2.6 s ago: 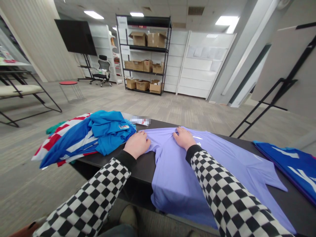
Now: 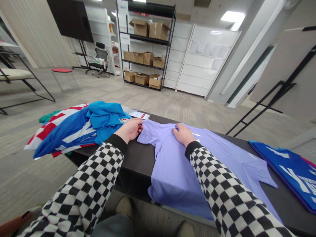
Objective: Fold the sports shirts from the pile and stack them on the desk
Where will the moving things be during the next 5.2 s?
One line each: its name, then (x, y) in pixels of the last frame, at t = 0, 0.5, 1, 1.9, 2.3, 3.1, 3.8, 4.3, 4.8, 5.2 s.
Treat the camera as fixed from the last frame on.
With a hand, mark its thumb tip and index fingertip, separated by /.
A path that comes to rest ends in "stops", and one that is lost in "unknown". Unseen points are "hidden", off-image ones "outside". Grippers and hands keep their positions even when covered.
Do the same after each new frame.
left hand: (146, 123)/(142, 121) (142, 117)/(142, 112) (144, 120)/(142, 117) (147, 133)/(150, 132) (141, 135)/(144, 136) (139, 138)/(140, 139) (143, 133)/(145, 130) (143, 137)/(139, 141) (141, 131)/(141, 133) (147, 128)/(145, 126)

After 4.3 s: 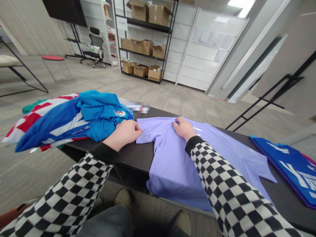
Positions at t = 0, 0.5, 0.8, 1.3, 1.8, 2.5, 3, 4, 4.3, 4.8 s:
lavender sports shirt: (204, 161) (204, 161) (205, 161) (204, 161) (202, 159) (201, 159) (201, 159) (201, 157) (193, 158) (191, 163)
left hand: (140, 131)/(136, 134) (138, 124)/(138, 126) (146, 121)/(143, 119) (154, 125)/(148, 118) (167, 125)/(163, 118) (161, 123)/(156, 115) (159, 126)/(153, 116) (154, 125)/(149, 115) (143, 136)/(147, 127) (156, 192)/(152, 170)

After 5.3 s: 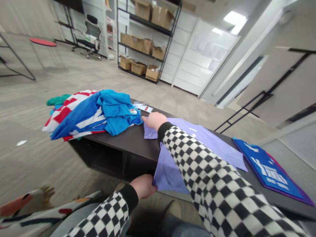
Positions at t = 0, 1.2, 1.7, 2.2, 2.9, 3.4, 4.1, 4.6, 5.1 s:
lavender sports shirt: (195, 148) (201, 149) (184, 159) (196, 161) stops
left hand: (158, 188)/(156, 187) (158, 197)/(156, 192) (167, 207)/(163, 209) outside/(177, 232) (173, 224)/(168, 216) (171, 227)/(170, 216) (168, 226)/(166, 218) (167, 227)/(166, 218) (167, 229)/(166, 221)
right hand: (143, 116)/(150, 118) (142, 119)/(145, 118) (171, 107)/(167, 106) (200, 130)/(200, 134) (200, 133)/(202, 133) (203, 134)/(205, 137) (205, 136)/(204, 135) unknown

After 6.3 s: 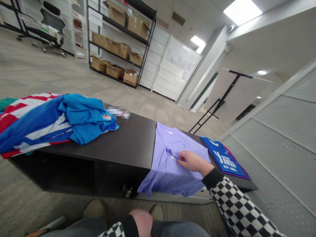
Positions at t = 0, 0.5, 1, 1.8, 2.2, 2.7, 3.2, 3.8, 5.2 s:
right hand: (179, 161)/(182, 163) (167, 144)/(167, 138) (165, 144)/(167, 137) (170, 142)/(168, 140) (166, 164)/(164, 165) (158, 173)/(157, 180) (161, 174)/(157, 179) (168, 176)/(165, 181) (164, 192)/(156, 183)

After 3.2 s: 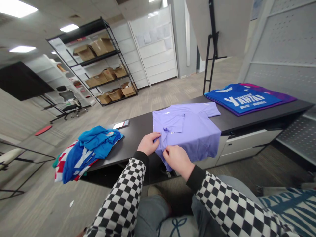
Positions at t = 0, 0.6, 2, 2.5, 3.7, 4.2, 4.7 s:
lavender sports shirt: (184, 132) (185, 132) (185, 131) (185, 132) (179, 134) (177, 134) (177, 135)
left hand: (158, 139)/(162, 135) (160, 139)/(163, 135) (164, 141)/(168, 133) (164, 142)/(165, 132) (223, 163)/(224, 170) (206, 183)/(209, 187) (206, 180)/(209, 184)
right hand: (166, 150)/(167, 155) (174, 149)/(174, 154) (171, 163)/(165, 158) (176, 159)/(177, 159) (204, 102)/(208, 100) (159, 106)/(161, 104) (186, 110)/(186, 110)

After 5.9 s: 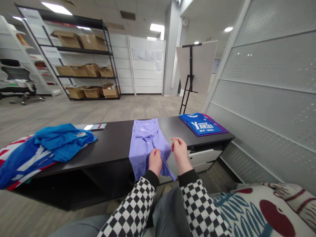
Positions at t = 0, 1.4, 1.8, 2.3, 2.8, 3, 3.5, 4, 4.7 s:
lavender sports shirt: (148, 145) (149, 145) (149, 147) (148, 147) (147, 148) (148, 147) (147, 149) (150, 150) (153, 150)
right hand: (172, 139)/(172, 141) (168, 140)/(168, 141) (167, 141)/(167, 143) (165, 141)/(164, 144) (165, 140)/(164, 143) (165, 141)/(163, 143) (161, 127)/(159, 127) (158, 120)/(158, 122) (152, 123)/(152, 120)

